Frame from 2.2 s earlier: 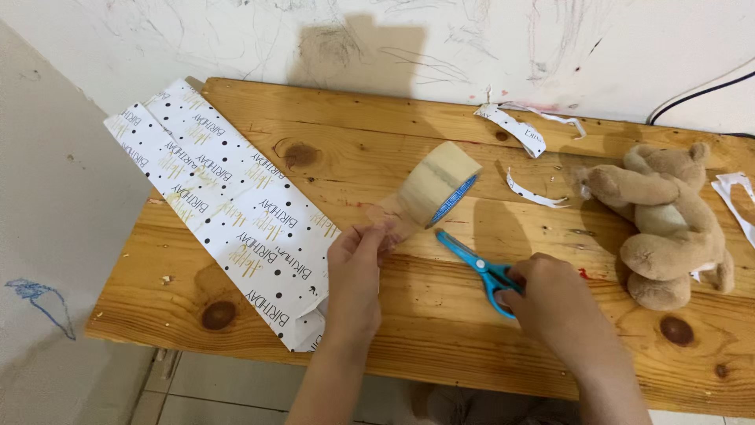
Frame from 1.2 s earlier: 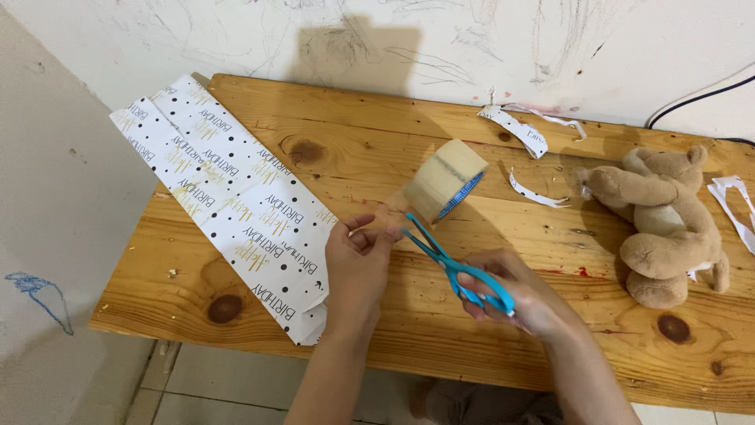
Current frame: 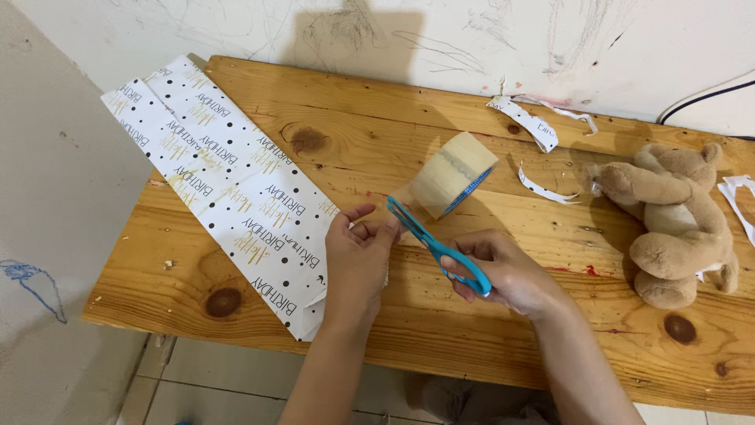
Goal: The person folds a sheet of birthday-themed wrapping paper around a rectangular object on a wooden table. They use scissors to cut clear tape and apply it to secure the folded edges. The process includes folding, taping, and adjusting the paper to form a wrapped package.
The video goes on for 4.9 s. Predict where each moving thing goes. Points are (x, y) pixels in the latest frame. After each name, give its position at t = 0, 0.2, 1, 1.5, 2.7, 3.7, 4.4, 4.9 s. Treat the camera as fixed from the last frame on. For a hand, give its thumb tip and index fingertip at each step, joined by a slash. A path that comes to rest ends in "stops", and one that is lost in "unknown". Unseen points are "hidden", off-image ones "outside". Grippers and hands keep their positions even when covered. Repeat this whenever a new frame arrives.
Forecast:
blue scissors: (436, 247) (435, 247) (432, 243) (430, 242) (433, 247) (457, 288) (509, 270) (510, 274)
roll of clear tape: (454, 175) (453, 176) (449, 182) (451, 181) (443, 186) (445, 90) stops
cut piece of clear tape: hidden hidden hidden hidden hidden (445, 190) (457, 209) (401, 278)
left hand: (393, 216)/(376, 207) (393, 217)/(374, 207) (389, 220)/(373, 198) (391, 225)/(372, 195) (383, 222)/(365, 199) (442, 186)/(437, 148) (455, 195)/(454, 151) (399, 272)/(418, 220)
right hand: (441, 257)/(451, 276) (444, 264)/(449, 276) (450, 246)/(446, 273) (448, 239)/(448, 274) (457, 246)/(447, 272) (455, 310)/(456, 305) (525, 297)/(537, 294) (473, 274)/(463, 252)

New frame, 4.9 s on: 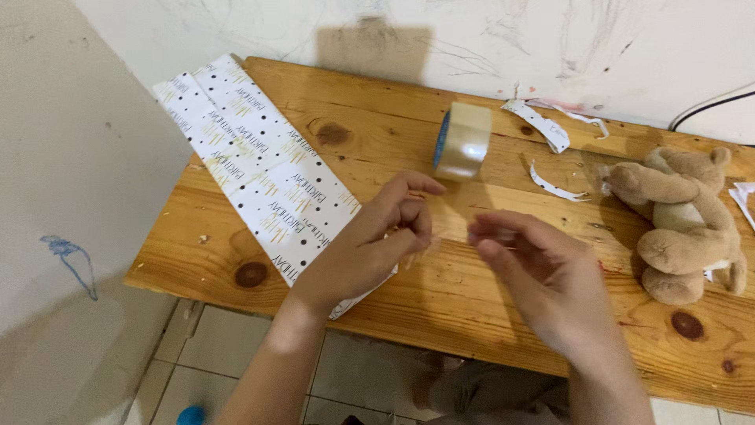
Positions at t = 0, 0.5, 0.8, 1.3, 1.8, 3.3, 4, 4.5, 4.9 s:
folded birthday wrapping paper: (263, 177) (263, 177) (270, 174) (270, 178) (271, 175) stops
cut piece of clear tape: (421, 249) (394, 261) (388, 229) (379, 185) (373, 195) (363, 266) (359, 272) (359, 275) hidden
left hand: (420, 242)/(439, 197) (383, 264)/(387, 221) (358, 280)/(345, 244) (354, 296)/(352, 281) (349, 310)/(353, 282) (361, 327)/(351, 291) (359, 327)/(350, 293) (356, 327)/(348, 296) (357, 326)/(348, 299)
right hand: (487, 250)/(479, 230) (413, 271)/(409, 269) (400, 276)/(415, 236) (378, 274)/(394, 201) (380, 272)/(385, 212) (370, 268)/(383, 275) (368, 273)/(382, 268) (368, 272)/(411, 240) (343, 285)/(405, 240)

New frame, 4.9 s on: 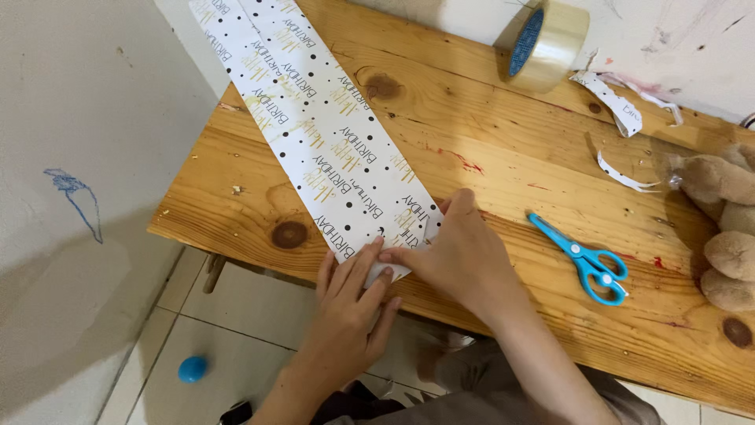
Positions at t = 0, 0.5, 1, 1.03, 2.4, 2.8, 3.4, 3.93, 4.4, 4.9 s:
roll of clear tape: (549, 45) (549, 45) (549, 45) (549, 45) (537, 129) (520, 149) (536, 160) (538, 180) (568, 157) (561, 160)
left hand: (395, 302)/(387, 273) (399, 301)/(390, 271) (422, 268)/(402, 250) (432, 251)/(412, 222) (457, 43)/(534, 80) (464, 49)/(488, 82) (483, 139)/(475, 145) (474, 180)/(479, 185) (487, 172)/(496, 182) (482, 172)/(492, 179)
right hand: (382, 257)/(451, 214) (426, 230)/(465, 207) (491, 196)/(525, 185) (500, 190)/(533, 178) (532, 183)/(526, 171) (531, 191)/(571, 143) (544, 196)/(600, 147) (565, 190)/(582, 138) (588, 190)/(645, 134) (585, 283)/(599, 272)

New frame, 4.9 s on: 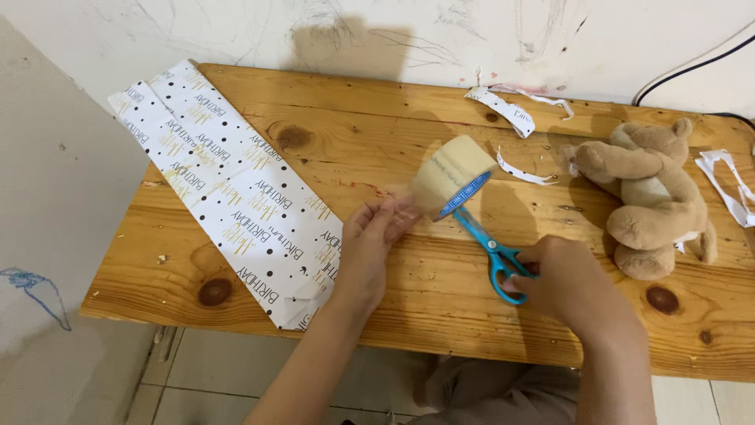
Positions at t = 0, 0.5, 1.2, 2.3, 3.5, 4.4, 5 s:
blue scissors: (493, 249) (488, 279) (436, 242) (430, 238) (437, 227) (437, 223) (435, 233)
left hand: (388, 200)/(401, 205) (385, 199)/(398, 204) (389, 196)/(397, 203) (391, 193)/(393, 209) (397, 202)/(395, 216) (390, 196)/(400, 209) (366, 180)/(374, 186)
right hand: (508, 285)/(521, 272) (488, 315)/(503, 308) (440, 247)/(452, 285) (432, 241)/(446, 276) (438, 232)/(451, 262) (438, 229)/(449, 253) (443, 231)/(450, 269)

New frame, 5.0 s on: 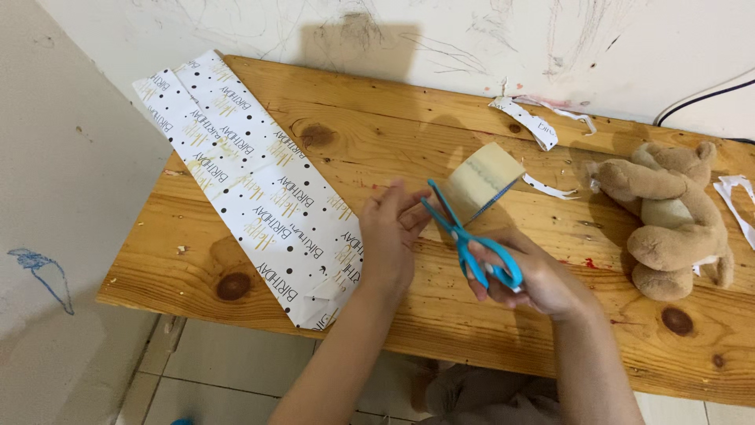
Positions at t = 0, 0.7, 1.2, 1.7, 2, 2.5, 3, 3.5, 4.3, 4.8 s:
blue scissors: (466, 240) (471, 261) (481, 267) stops
roll of clear tape: (484, 182) (524, 145) stops
cut piece of clear tape: hidden (389, 235) (364, 273) (380, 281) (381, 277) (374, 275) (394, 277) (394, 277) (391, 279) hidden
left hand: (397, 181)/(401, 188) (341, 210)/(384, 241) (345, 256)/(358, 290) (377, 283)/(370, 280) (365, 272)/(361, 244) (354, 267)/(346, 253) (363, 293)/(368, 284) (351, 303)/(374, 287) (364, 304)/(376, 273) (365, 306)/(371, 286)
right hand: (474, 238)/(476, 276) (492, 277)/(502, 280) (373, 284)/(366, 263) (395, 271)/(405, 264) (399, 272)/(412, 266) (392, 272)/(412, 266) (409, 279)/(431, 274) (400, 277)/(429, 268) (390, 281)/(424, 264) (425, 277)/(438, 266)

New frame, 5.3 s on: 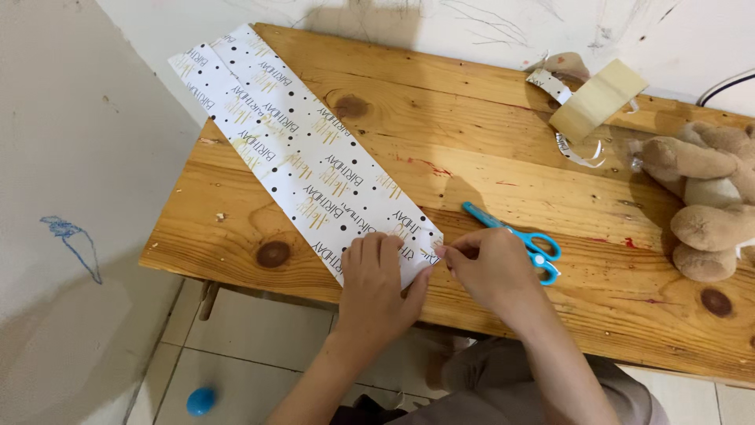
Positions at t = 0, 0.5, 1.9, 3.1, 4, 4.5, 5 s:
blue scissors: (519, 240) (519, 240) (519, 240) (519, 240) (524, 235) (518, 233) (531, 254)
roll of clear tape: (598, 100) (598, 100) (564, 110) (514, 153) (534, 192) (533, 151) (527, 146)
left hand: (427, 273)/(400, 244) (428, 271)/(404, 253) (518, 120)/(496, 116) (470, 148)/(471, 153) (502, 145)/(496, 155) (485, 139)/(480, 146) (479, 134)/(476, 145)
right hand: (442, 252)/(452, 257) (433, 241)/(444, 252) (588, 115)/(604, 97) (534, 171)/(544, 111) (543, 241)/(562, 242) (539, 257)/(543, 250) (546, 283)/(535, 274)

